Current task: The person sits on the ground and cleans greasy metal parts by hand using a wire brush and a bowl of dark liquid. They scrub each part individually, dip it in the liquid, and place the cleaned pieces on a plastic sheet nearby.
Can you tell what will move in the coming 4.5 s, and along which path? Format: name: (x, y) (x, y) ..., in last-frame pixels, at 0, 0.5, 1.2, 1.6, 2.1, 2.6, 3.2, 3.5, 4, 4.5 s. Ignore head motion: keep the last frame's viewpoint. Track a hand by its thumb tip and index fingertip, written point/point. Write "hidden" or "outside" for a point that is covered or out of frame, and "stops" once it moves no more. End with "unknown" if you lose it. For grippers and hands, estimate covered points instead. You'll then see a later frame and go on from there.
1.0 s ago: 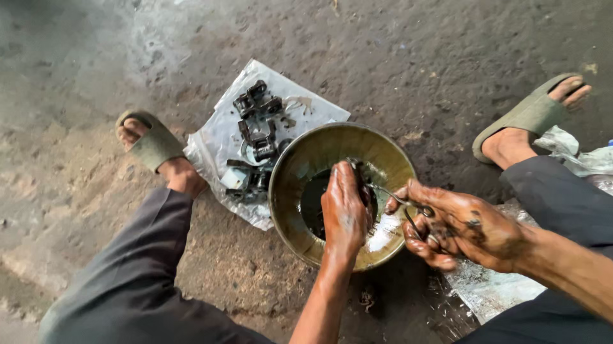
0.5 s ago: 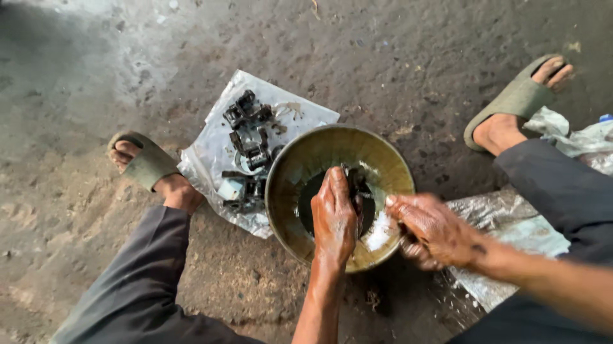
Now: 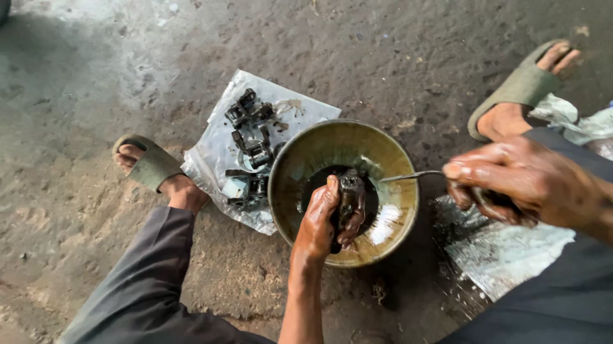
dark cylindrical metal pin: (349, 199) (384, 226) (386, 235) (379, 227) (375, 222) (367, 209) (319, 221) (320, 221) (326, 218) (336, 224)
thin bent wire tool: (421, 175) (409, 212) (417, 218) (404, 215) (399, 212) (387, 185) (360, 237) hidden hidden hidden
dark greasy scrubbing wad: (347, 177) (347, 177) (347, 177) (347, 177) (347, 177) (347, 177) (347, 177) (347, 177) (332, 186) (331, 180)
left hand: (327, 177)/(356, 209) (376, 204)/(388, 239) (385, 218)/(388, 218) (379, 208)/(388, 218) (373, 201)/(382, 215) (359, 191)/(371, 216) (305, 193)/(325, 206) (304, 198)/(324, 210) (307, 199)/(329, 205) (319, 201)/(340, 211)
right hand: (450, 159)/(469, 195) (420, 207)/(437, 215) (422, 211)/(470, 224) (410, 218)/(415, 223) (402, 211)/(431, 240) (382, 166)/(379, 158) (361, 228)/(366, 223) (357, 197)/(366, 183) (343, 197)/(342, 194) (329, 197)/(337, 191)

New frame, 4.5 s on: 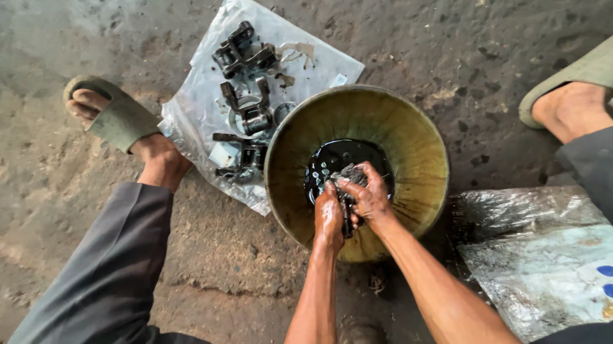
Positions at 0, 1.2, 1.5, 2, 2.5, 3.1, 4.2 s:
dark cylindrical metal pin: (344, 210) (378, 207) (366, 185) (362, 179) (371, 165) (380, 161) (382, 161)
dark greasy scrubbing wad: (351, 177) (371, 176) (411, 167) (397, 188) (385, 172) (376, 172) (379, 171)
left hand: (326, 182)/(350, 196) (380, 193)/(381, 212) (377, 200)/(371, 177) (374, 185)/(370, 172) (374, 173)/(363, 148) (381, 172)/(370, 148) (383, 176)/(377, 159)
right hand: (341, 182)/(351, 176) (360, 157)/(353, 162) (421, 124)/(390, 137) (387, 169)/(373, 160) (372, 178)/(393, 166) (379, 170)/(406, 161) (397, 165)/(407, 159)

